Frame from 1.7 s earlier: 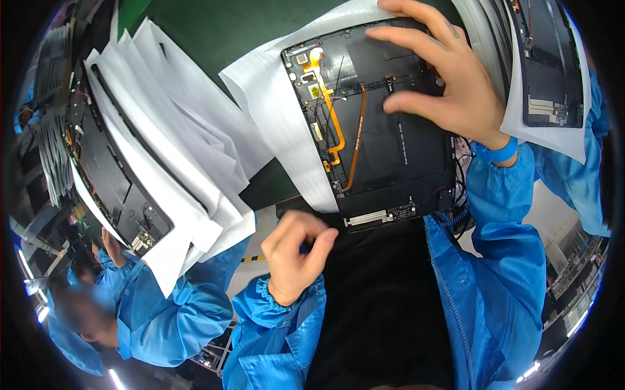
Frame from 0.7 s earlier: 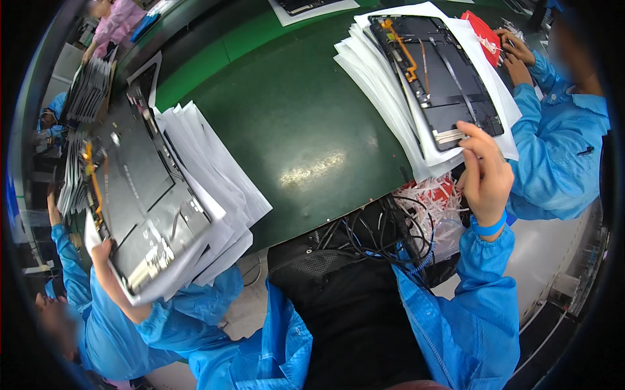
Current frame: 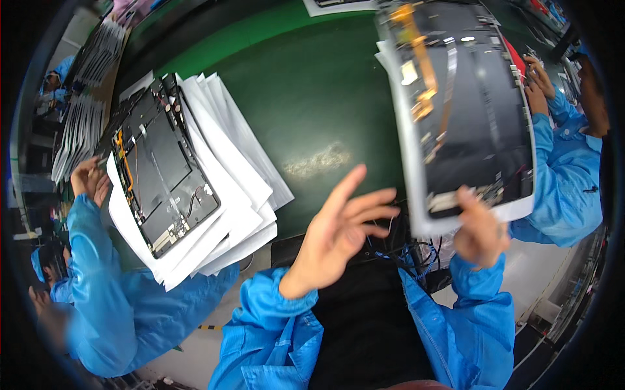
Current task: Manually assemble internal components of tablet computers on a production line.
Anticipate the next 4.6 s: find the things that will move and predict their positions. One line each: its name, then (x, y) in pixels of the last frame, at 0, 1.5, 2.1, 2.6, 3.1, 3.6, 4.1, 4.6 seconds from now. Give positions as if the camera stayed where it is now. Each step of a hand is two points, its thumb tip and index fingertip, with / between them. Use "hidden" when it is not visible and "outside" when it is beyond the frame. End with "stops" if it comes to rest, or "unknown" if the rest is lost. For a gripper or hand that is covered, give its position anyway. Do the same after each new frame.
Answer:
black tablet chassis on foam sheet: (464, 112) (360, 191) stops
thin white adhesive backing strip: hidden (352, 211) (376, 182) (382, 193) stops
left hand: (362, 235)/(360, 170) (357, 231)/(365, 221) (353, 243)/(363, 232) (366, 231)/(371, 226) (357, 238)/(348, 207) (355, 244)/(357, 215) (352, 239)/(359, 208) (356, 215)/(361, 181)
right hand: (460, 216)/(459, 215) (368, 228)/(361, 214) (404, 188)/(400, 181) (409, 224)/(400, 206) (377, 206)/(368, 197) (367, 173)/(364, 163) (362, 171)/(362, 160) (376, 163)/(371, 151)

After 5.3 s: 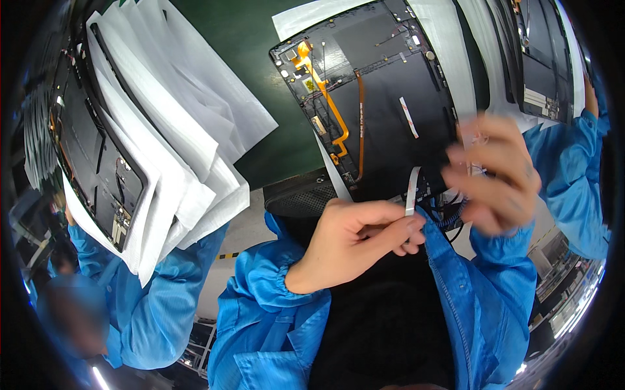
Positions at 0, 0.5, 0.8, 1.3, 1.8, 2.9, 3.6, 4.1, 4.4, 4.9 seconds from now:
white adhesive backing strip: (412, 190) (408, 199) (423, 207) (420, 186) (466, 192) hidden hidden hidden hidden hidden
left hand: (409, 222)/(419, 215) (391, 226)/(403, 208) (397, 244)/(403, 227) (404, 232)/(423, 215) (399, 272)/(416, 260) (370, 211)/(379, 164) (367, 202)/(399, 178) (375, 209)/(400, 176) (385, 185)/(398, 139) (355, 176)/(349, 161)
right hand: (445, 235)/(443, 190) (420, 225)/(424, 196) (419, 243)/(421, 232) (434, 218)/(435, 210) (504, 173)/(498, 169) (404, 75)/(400, 63) (397, 70)/(393, 54) (405, 74)/(401, 58) (401, 73)/(399, 55) (432, 124)/(432, 99)

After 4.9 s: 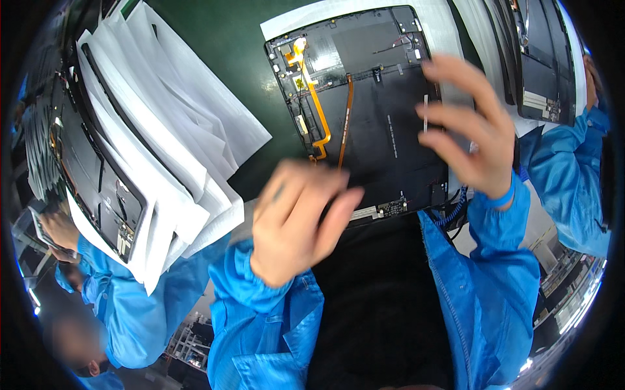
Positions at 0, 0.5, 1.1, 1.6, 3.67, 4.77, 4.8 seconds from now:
black tablet chassis on foam sheet: (363, 112) (364, 112) (92, 175) (86, 179) stops
black tablet chassis on foam sheet: (545, 58) (545, 58) (545, 58) (545, 58) (397, 106) (363, 88) (363, 88)
left hand: (348, 185)/(341, 171) (345, 181)/(360, 173) (112, 267)/(80, 253) (78, 276)/(59, 261) (303, 67)/(308, 34) (342, 174)/(347, 150) (340, 163)/(351, 145)
right hand: (426, 128)/(424, 103) (437, 134)/(446, 131) (529, 165)/(530, 155) (510, 119)/(536, 98) (508, 342)/(521, 318) (361, 56)/(358, 41) (364, 62)/(361, 47)

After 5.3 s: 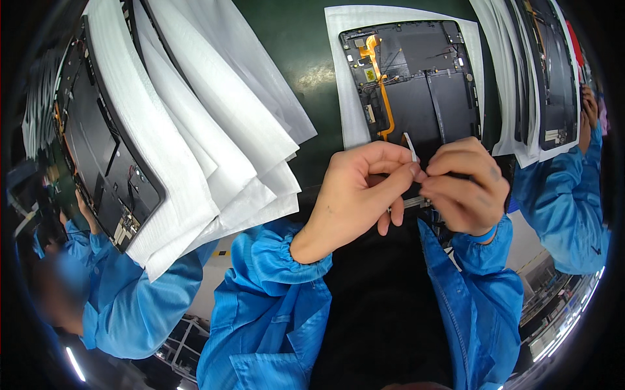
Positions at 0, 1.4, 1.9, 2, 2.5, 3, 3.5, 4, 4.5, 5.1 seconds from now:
white adhesive backing strip: hidden hidden hidden hidden hidden hidden (438, 159) (433, 173) (430, 177) (429, 177)
left hand: (412, 166)/(415, 164) (403, 193)/(410, 178) (389, 183)/(409, 153) (387, 185)/(411, 154) (392, 175)/(413, 141) (396, 144)/(414, 105) (417, 189)/(427, 174) (413, 203)/(435, 189) (416, 202)/(429, 189) (414, 207)/(430, 197)
right hand: (424, 187)/(427, 174) (430, 185)/(430, 173) (436, 100)/(440, 89) (435, 97)/(440, 87) (434, 95)/(440, 81) (436, 87)/(440, 74) (447, 172)/(453, 166) (426, 209)/(442, 192) (439, 211)/(451, 190) (439, 209)/(452, 197)

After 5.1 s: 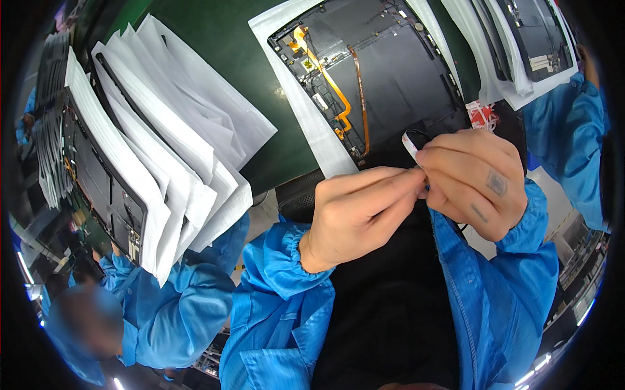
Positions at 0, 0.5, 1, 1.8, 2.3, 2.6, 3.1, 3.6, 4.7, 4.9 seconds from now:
black tablet chassis on foam sheet: (373, 83) (373, 83) (373, 83) (373, 83) (373, 83) (373, 83) (373, 83) (373, 83) (388, 135) (383, 137)
white adhesive backing strip: (411, 148) (509, 146) hidden hidden hidden hidden hidden hidden hidden hidden
left hand: (404, 184)/(418, 170) (384, 245)/(401, 231) (408, 260)/(425, 238) (378, 197)/(401, 163) (381, 200)/(408, 165) (385, 198)/(406, 163) (392, 171)/(398, 120) (391, 148)/(394, 100) (368, 204)/(362, 164) (346, 226)/(328, 156)
right hand: (431, 180)/(438, 164) (532, 148)/(532, 141) (450, 234)/(442, 222) (379, 58)/(380, 40) (379, 63)/(377, 46) (385, 65)/(384, 50) (388, 66)/(388, 52) (386, 61)/(382, 43) (398, 92)/(383, 54) (433, 136)/(435, 89)

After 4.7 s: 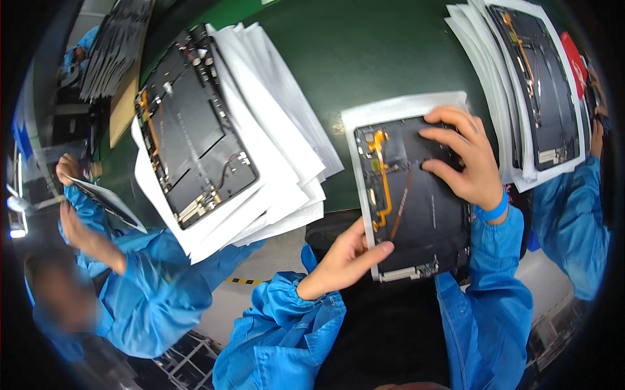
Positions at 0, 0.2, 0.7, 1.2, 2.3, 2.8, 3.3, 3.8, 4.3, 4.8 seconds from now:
black tablet chassis on foam sheet: (415, 195) (415, 195) (165, 152) (179, 150) stops
black tablet chassis on foam sheet: (539, 86) (539, 86) (539, 86) (555, 93) (411, 172) (407, 165) stops
left hand: (387, 247)/(388, 214) (373, 256)/(374, 199) (136, 171)/(128, 153) (330, 298)/(332, 265) (384, 231)/(356, 181) (400, 226)/(402, 187) (400, 198)/(422, 202) (396, 227)/(408, 212) (397, 226)/(410, 215) (398, 229)/(411, 219)
right hand: (433, 163)/(431, 131) (453, 201)/(463, 168) (541, 196)/(553, 182) (573, 187)/(572, 181) (419, 144)/(419, 132) (420, 141)/(422, 137) (420, 213)/(420, 205) (413, 230)/(408, 213) (418, 222)/(415, 212) (497, 197)/(500, 191)

